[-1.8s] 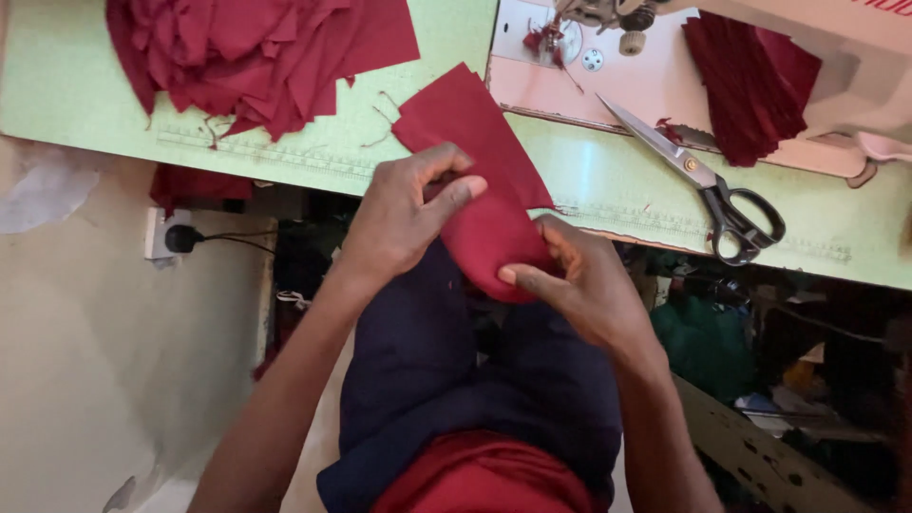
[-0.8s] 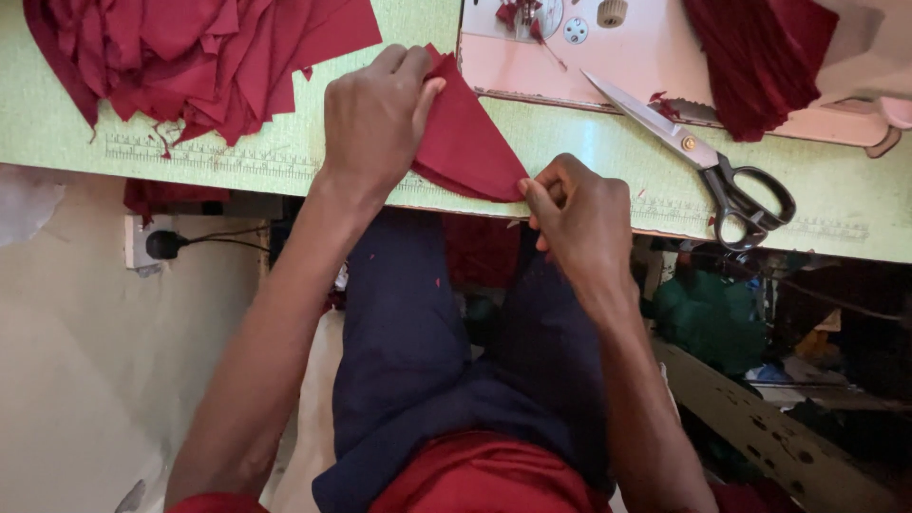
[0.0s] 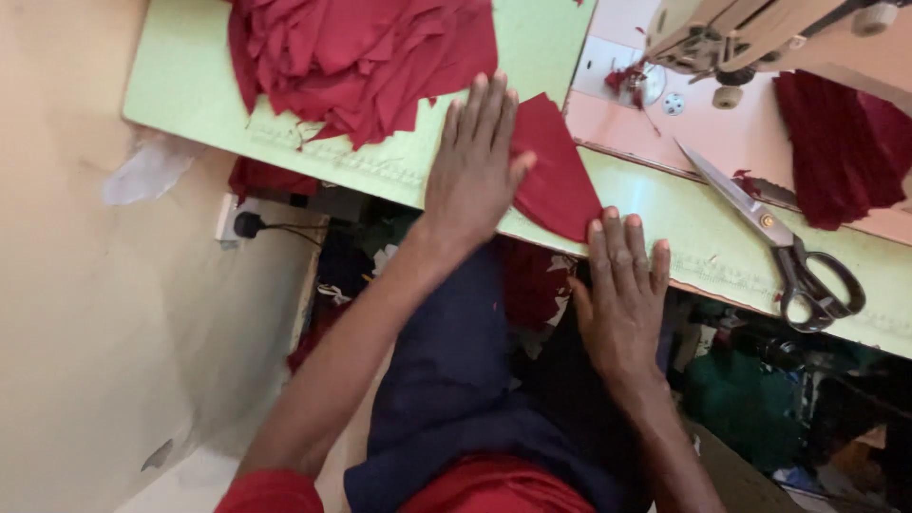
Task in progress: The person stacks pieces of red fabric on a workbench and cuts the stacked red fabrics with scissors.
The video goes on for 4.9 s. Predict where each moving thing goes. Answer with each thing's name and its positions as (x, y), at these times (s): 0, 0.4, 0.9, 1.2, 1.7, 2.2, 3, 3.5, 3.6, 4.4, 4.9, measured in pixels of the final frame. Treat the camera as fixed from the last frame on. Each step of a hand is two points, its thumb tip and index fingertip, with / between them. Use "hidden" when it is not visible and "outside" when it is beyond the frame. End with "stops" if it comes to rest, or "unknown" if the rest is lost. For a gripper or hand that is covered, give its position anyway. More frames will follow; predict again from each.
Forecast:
red fabric piece: hidden hidden (512, 238) (532, 283) (533, 251) (572, 176) (572, 173) (557, 163) stops
red fabric piece: hidden hidden hidden hidden hidden hidden hidden hidden hidden (484, 135) (584, 226)
left hand: (533, 160)/(513, 94) (361, 27)/(356, 28) (496, 282)/(499, 275) (508, 279)/(528, 240) (507, 210)/(520, 201) (520, 129)/(533, 125) (531, 138)/(532, 109) (558, 188)/(543, 113) (516, 141)/(504, 76) (456, 82)/(463, 81) (528, 165)/(530, 166)
right hand: (571, 283)/(590, 228) (578, 277)/(606, 231) (514, 208)/(505, 206) (532, 268)/(533, 260) (572, 302)/(565, 317) (593, 243)/(596, 263) (598, 228)/(605, 251) (552, 278)/(583, 221) (560, 282)/(585, 222) (543, 242)/(615, 152) (551, 284)/(551, 296)

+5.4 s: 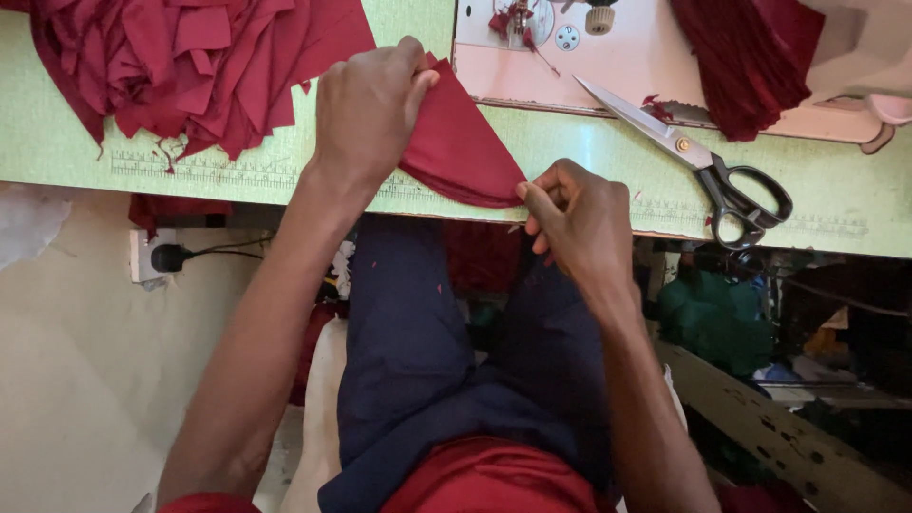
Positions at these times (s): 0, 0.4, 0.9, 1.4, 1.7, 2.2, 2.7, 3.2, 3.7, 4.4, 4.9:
red fabric piece: (453, 143) (471, 136) (415, 147) (415, 147) (415, 147) (415, 147) (415, 147) (415, 147) (415, 147) hidden hidden
red fabric piece: hidden hidden hidden hidden hidden (357, 284) (393, 297) (422, 261) (434, 242) (439, 155) (460, 133)
left hand: (439, 76)/(415, 76) (478, 146)/(445, 83) (463, 135)/(417, 60) unknown
right hand: (521, 185)/(526, 203) (516, 185)/(538, 197) (501, 243)/(506, 186) (499, 256)/(518, 192) (492, 269)/(500, 213) (459, 216)/(430, 211) (475, 240)/(470, 220) (486, 282)/(492, 278) (487, 296)/(504, 290) (520, 207)/(526, 223) (522, 183)/(530, 200)

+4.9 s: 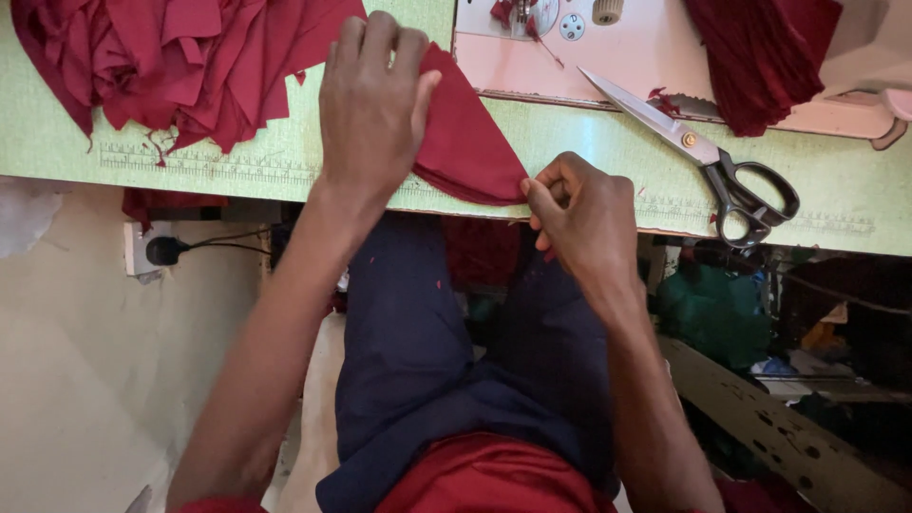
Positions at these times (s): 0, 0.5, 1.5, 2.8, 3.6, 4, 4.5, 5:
red fabric piece: (462, 135) (417, 130) (417, 130) (417, 130) hidden hidden hidden hidden
red fabric piece: hidden hidden hidden (492, 222) (454, 151) (454, 131) (449, 117) (449, 117)
left hand: (439, 75)/(416, 51) (489, 170)/(453, 79) outside (496, 201)/(493, 173) (427, 98)/(418, 96) (429, 77)/(400, 76) (484, 163)/(450, 78) (291, 42)/(300, 19)
right hand: (524, 181)/(533, 199) (488, 220)/(501, 157) (504, 241)/(519, 178) (516, 179)/(490, 191) (523, 212)/(526, 220) (519, 182)/(528, 200) (507, 195)/(517, 154) (506, 239)/(508, 180)

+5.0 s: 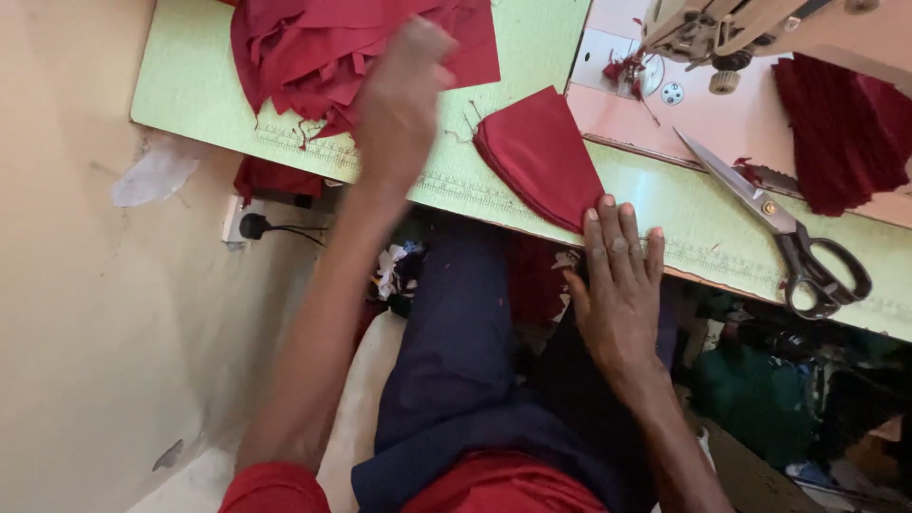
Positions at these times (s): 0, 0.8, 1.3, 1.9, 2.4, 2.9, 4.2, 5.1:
red fabric piece: hidden (520, 200) (591, 219) (598, 168) (607, 163) (584, 143) stops
red fabric piece: hidden hidden hidden hidden hidden hidden (577, 265) (559, 219)
left hand: (432, 68)/(442, 52) (496, 142)/(465, 176) (530, 172)/(531, 162) (545, 118)/(529, 112) (567, 201)/(558, 136) (558, 172)/(544, 101) (571, 261)/(580, 180) (545, 163)/(539, 155)
right hand: (571, 270)/(588, 214) (537, 242)/(564, 148) (563, 293)/(567, 305) (603, 225)/(607, 240) (594, 219)/(609, 240) (569, 262)/(584, 212) (592, 221)/(585, 255) (576, 287)/(579, 281)

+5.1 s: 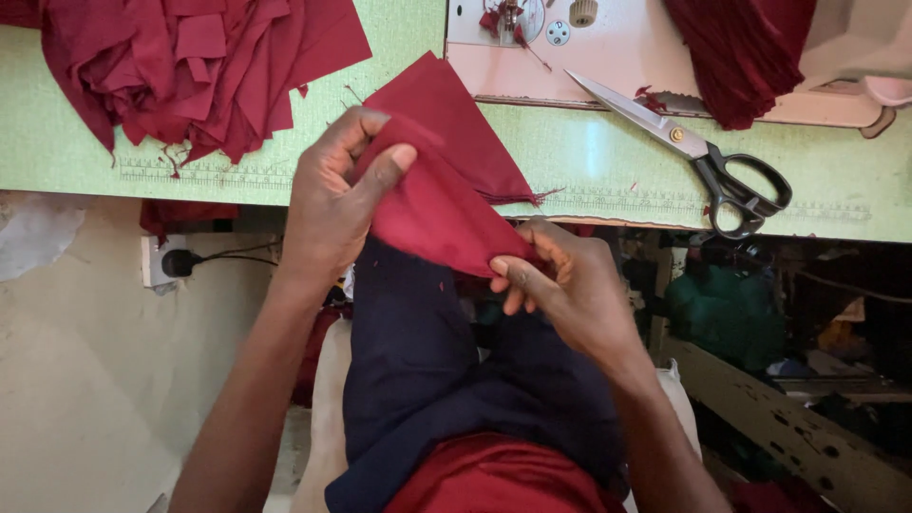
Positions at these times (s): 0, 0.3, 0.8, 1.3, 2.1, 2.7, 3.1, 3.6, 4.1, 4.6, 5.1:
red fabric piece: (439, 211) (451, 143) (456, 142) (438, 131) (438, 131) (438, 131) (438, 131) (438, 131) hidden hidden hidden
red fabric piece: hidden hidden hidden hidden hidden hidden (326, 227) (436, 207) (455, 164) (460, 138) (437, 133)
left hand: (417, 149)/(413, 141) (434, 73)/(428, 71) (441, 74)/(426, 67) (487, 181)/(451, 98) (190, 25)/(180, 25) outside (353, 124)/(373, 130) (420, 143)/(412, 145) (430, 105)/(421, 102) (438, 84)/(417, 73) (485, 162)/(457, 83)
right hand: (496, 267)/(499, 259) (527, 195)/(520, 220) (521, 184)/(532, 204) (497, 203)/(506, 159) (504, 251)/(503, 186) (502, 256)/(514, 188) (405, 246)/(416, 135) (469, 261)/(476, 265) (515, 225)/(522, 234) (517, 183)/(532, 206) (500, 200)/(511, 155)

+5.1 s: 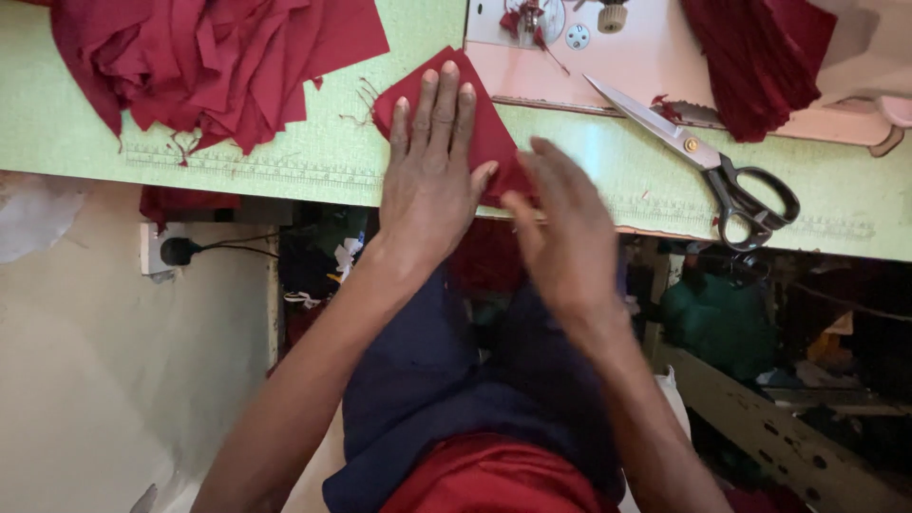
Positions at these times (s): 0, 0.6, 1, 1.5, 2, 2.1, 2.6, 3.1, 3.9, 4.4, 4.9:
red fabric piece: hidden hidden hidden (424, 228) (460, 281) (460, 271) (463, 250) (475, 248) (466, 238) (456, 255) (450, 210)
left hand: (491, 163)/(467, 82) (214, 32)/(192, 19) outside/(127, 14) (403, 268)/(398, 261) (452, 241)/(444, 216) (457, 234)/(449, 225) (466, 251)/(441, 208) (456, 214)/(471, 172) (454, 200)/(452, 191) (431, 197)/(448, 185) (427, 140)/(440, 105)
right hand: (506, 203)/(519, 158) (497, 245)/(507, 185) (491, 241)/(508, 177) (434, 214)/(415, 221) (458, 253)/(464, 253) (464, 259)/(472, 245) (477, 244)/(491, 233) (480, 258)/(484, 229) (462, 272)/(472, 248) (474, 307)/(492, 328) (520, 254)/(521, 264)

